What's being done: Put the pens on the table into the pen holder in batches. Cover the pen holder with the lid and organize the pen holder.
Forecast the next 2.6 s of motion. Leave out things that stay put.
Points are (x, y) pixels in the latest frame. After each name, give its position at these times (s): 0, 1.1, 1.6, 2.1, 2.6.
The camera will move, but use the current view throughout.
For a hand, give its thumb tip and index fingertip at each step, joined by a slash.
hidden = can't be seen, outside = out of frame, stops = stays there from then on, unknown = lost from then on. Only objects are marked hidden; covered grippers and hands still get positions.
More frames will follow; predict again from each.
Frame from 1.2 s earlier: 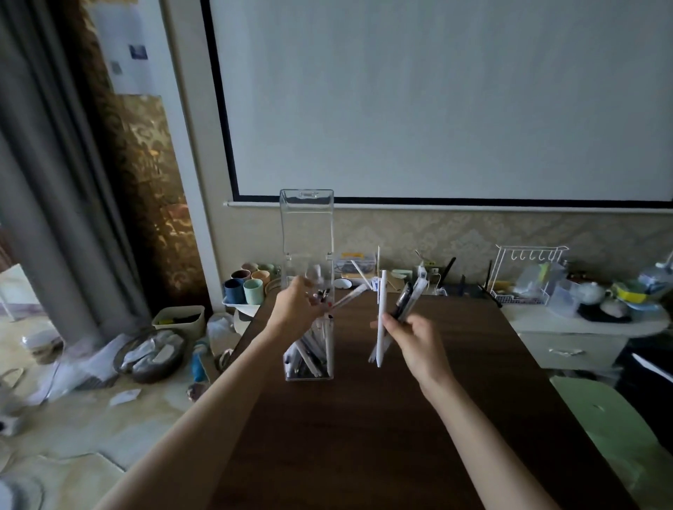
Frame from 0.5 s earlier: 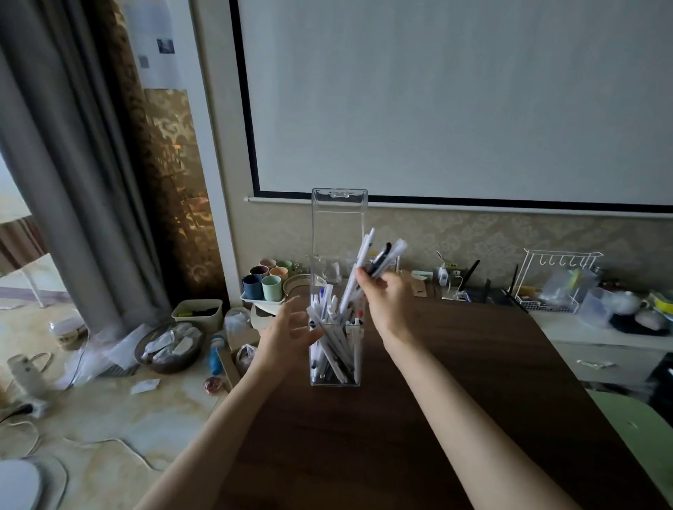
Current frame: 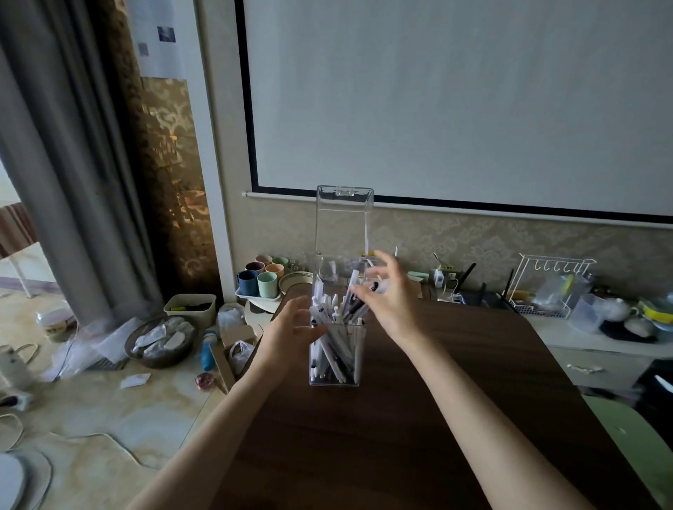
bunch of white and black pens: (355, 300) (348, 312) (339, 315) (344, 323) (344, 323)
left hand: (325, 326)/(311, 296) (319, 315)/(310, 274) (316, 313)/(318, 279) (322, 313)/(310, 279) (336, 343)/(316, 300)
right hand: (352, 283)/(373, 253) (368, 300)/(360, 281) (351, 291)/(343, 270) (394, 276)/(376, 263) (373, 211)/(369, 209)

